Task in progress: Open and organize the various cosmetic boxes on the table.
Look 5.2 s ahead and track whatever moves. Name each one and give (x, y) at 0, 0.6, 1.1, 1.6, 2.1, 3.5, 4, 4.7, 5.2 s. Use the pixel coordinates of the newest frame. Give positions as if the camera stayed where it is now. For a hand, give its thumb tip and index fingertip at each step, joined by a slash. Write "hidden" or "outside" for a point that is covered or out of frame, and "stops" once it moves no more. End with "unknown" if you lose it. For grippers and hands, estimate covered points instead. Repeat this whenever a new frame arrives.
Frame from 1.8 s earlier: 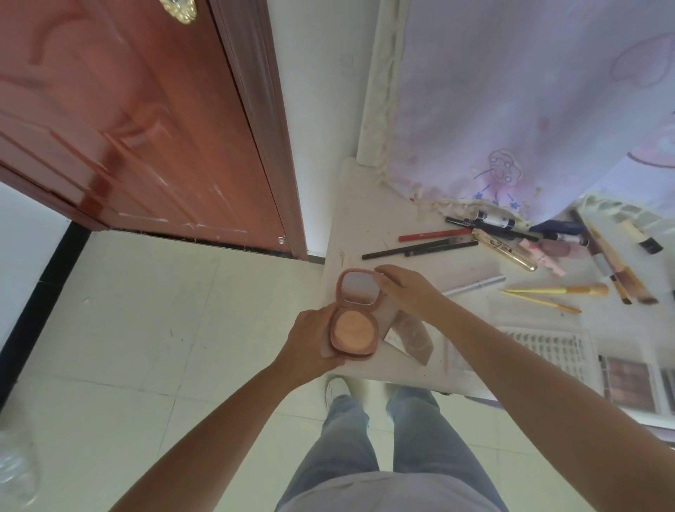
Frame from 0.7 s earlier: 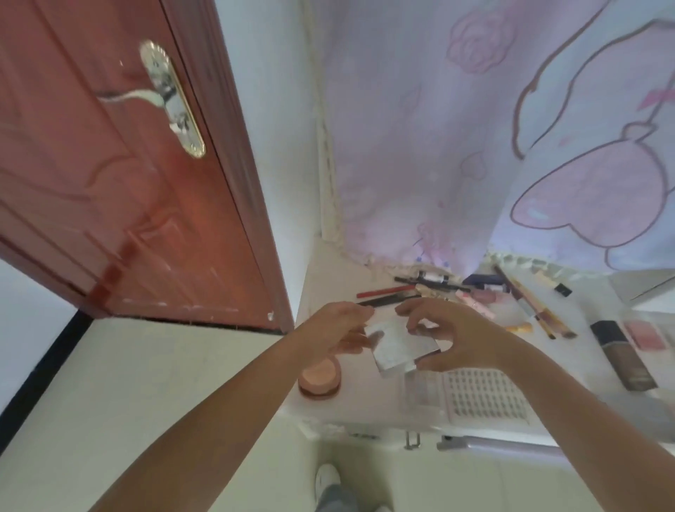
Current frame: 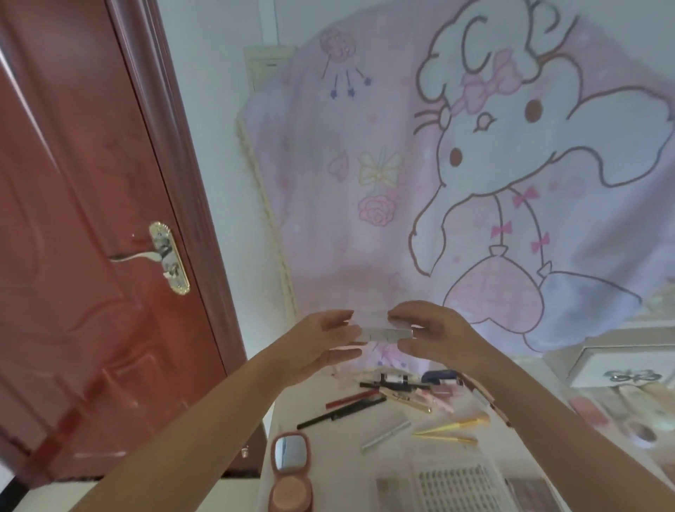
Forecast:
white square mirrored powder compact: (380, 328) (361, 290) (364, 293) (366, 350) (353, 408) (341, 485) (342, 483) stops
beige powder puff with strap: hidden hidden hidden (366, 457) (366, 457) (341, 511) (343, 510) (349, 505) (349, 505)
clear pastel eyeshadow palette: (393, 493) (393, 493) (393, 493) (393, 493) (393, 493) hidden hidden (397, 485) (422, 396)
left hand: (363, 329)/(374, 323) (349, 287)/(341, 283) (353, 293)/(344, 276) (340, 347)/(348, 346) (320, 429)/(331, 411) outside outside outside/(353, 486) (410, 434)/(405, 373)
right hand: (392, 345)/(388, 315) (364, 295)/(367, 300) (376, 302)/(376, 303) (389, 334)/(392, 344) (381, 378)/(380, 393) (353, 504)/(361, 497) (360, 489)/(367, 489) (400, 511)/(386, 461) (429, 427)/(417, 375)

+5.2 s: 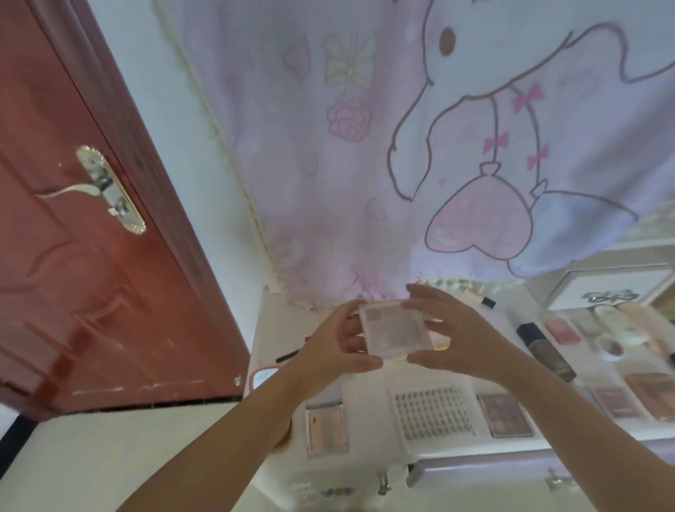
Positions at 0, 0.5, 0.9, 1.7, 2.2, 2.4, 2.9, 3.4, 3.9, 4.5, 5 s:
clear pastel eyeshadow palette: (394, 328) (401, 300) (381, 289) (371, 319) (367, 336) (372, 360) (377, 431) (375, 426) (374, 423) (382, 421) (389, 420)
left hand: (381, 366)/(378, 305) (376, 294)/(384, 293) (368, 301)/(369, 278) (350, 318)/(345, 288) (348, 352)/(349, 315) (354, 379)/(360, 333) (372, 461)/(363, 436) (366, 448)/(353, 436) (359, 443)/(347, 417) (392, 411)/(387, 400) (406, 437)/(420, 372)
right hand: (402, 358)/(391, 306) (421, 266)/(409, 257) (403, 279)/(400, 277) (370, 337)/(367, 294) (379, 348)/(368, 335) (386, 339)/(369, 347) (385, 363)/(387, 386) (378, 366)/(387, 385) (392, 379)/(382, 370) (444, 421)/(447, 381) (457, 446)/(444, 379)

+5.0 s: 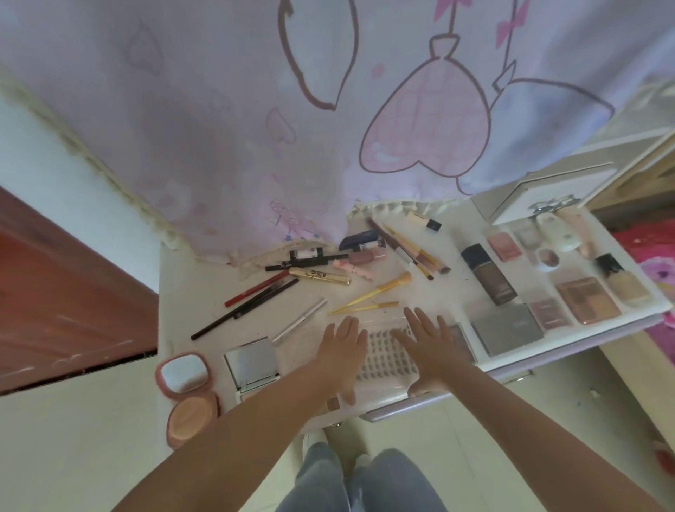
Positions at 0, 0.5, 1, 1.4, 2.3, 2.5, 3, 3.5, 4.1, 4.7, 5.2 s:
clear false eyelash box: (384, 354) (393, 330) (505, 223) outside hidden hidden hidden (552, 218) (415, 374) (406, 377) (416, 387)
left hand: (352, 395)/(363, 322) (356, 374)/(346, 300) (421, 258)/(408, 200) outside outside unknown
right hand: (404, 391)/(389, 324) (412, 365)/(391, 303) (505, 255)/(464, 204) (474, 28)/outside outside (451, 100)/outside (464, 176)/outside (464, 150)/(375, 145) (382, 275)/(372, 276) (357, 279)/(350, 281) (424, 324)/(409, 303)

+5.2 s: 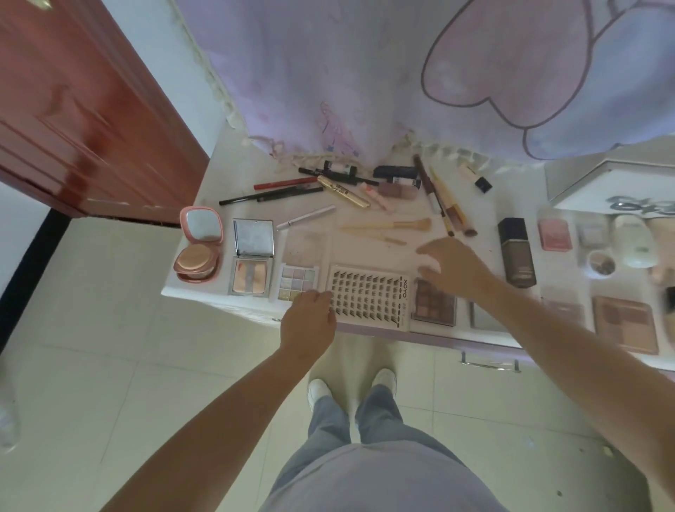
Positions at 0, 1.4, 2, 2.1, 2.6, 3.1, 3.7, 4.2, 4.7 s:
dark nine-pan brown eyeshadow palette: (433, 303) (389, 218) (376, 123) (389, 120) (402, 97) (387, 166) (429, 297) (450, 315) (441, 308)
left hand: (332, 302)/(329, 284) (355, 198)/(359, 199) (365, 162)/(344, 66) (369, 160)/(363, 62) (375, 149)/(384, 41) (367, 203)/(391, 138) (418, 312)/(415, 268) (433, 333)/(423, 307) (411, 333)/(408, 305)
right hand: (417, 266)/(414, 245) (433, 223)/(413, 198) (409, 158)/(410, 140) (410, 170)/(411, 140) (419, 139)/(393, 67) (420, 137)/(403, 127) (471, 242)/(464, 254) (463, 259)/(458, 266) (458, 250)/(458, 259)

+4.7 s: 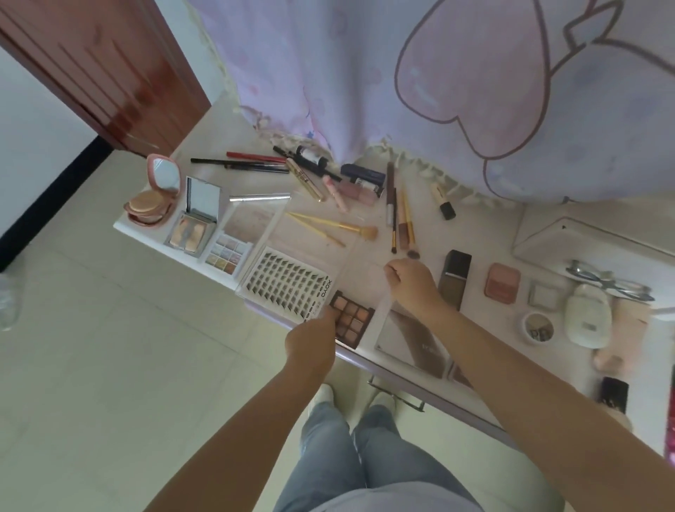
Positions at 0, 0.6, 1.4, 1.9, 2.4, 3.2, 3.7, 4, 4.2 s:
silver rectangular powder compact: (412, 342) (412, 346) (570, 283) (616, 264) (581, 323) (427, 382) (440, 379) (467, 400) (467, 400)
small pink four-pan palette: (460, 375) (460, 375) (460, 375) (460, 375) (460, 375) (460, 375) (460, 375) (460, 375) (476, 371)
left hand: (311, 334)/(322, 307) (332, 327)/(338, 311) (461, 256)/(514, 221) (478, 206)/(502, 173) (418, 262)/(448, 194) (391, 370)/(392, 343) (387, 359)/(379, 327) (385, 363)/(365, 324) (390, 360)/(384, 330)
right hand: (387, 267)/(388, 277) (409, 365)/(411, 327) (491, 288)/(488, 237) (501, 216)/(468, 188) (514, 207)/(491, 237) (430, 322)/(425, 326) (430, 301)/(431, 312) (460, 319)/(456, 310) (465, 383)/(473, 342)

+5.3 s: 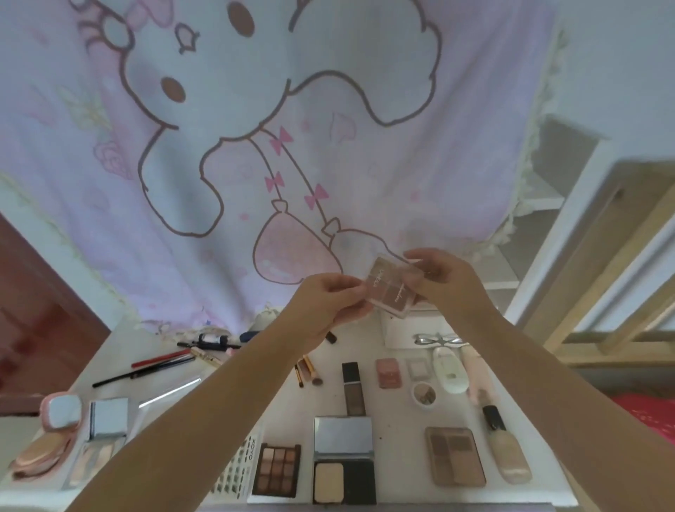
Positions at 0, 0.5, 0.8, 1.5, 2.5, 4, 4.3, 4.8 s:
small pink four-pan palette: (390, 286) (365, 256) (363, 265) (327, 223) (284, 251) (321, 345) (373, 427) (414, 469)
left hand: (366, 292)/(371, 290) (353, 262)/(350, 255) (353, 297)/(351, 245) (329, 252)/(329, 219) (297, 262)/(297, 239) (316, 367)/(325, 328) (369, 449)/(369, 410) (398, 484)/(392, 469)
right hand: (401, 275)/(402, 259) (382, 255)/(386, 242) (385, 254)/(389, 253) (340, 243)/(339, 228) (306, 254)/(294, 243) (355, 282)/(354, 312) (394, 369)/(395, 388) (405, 412)/(408, 423)

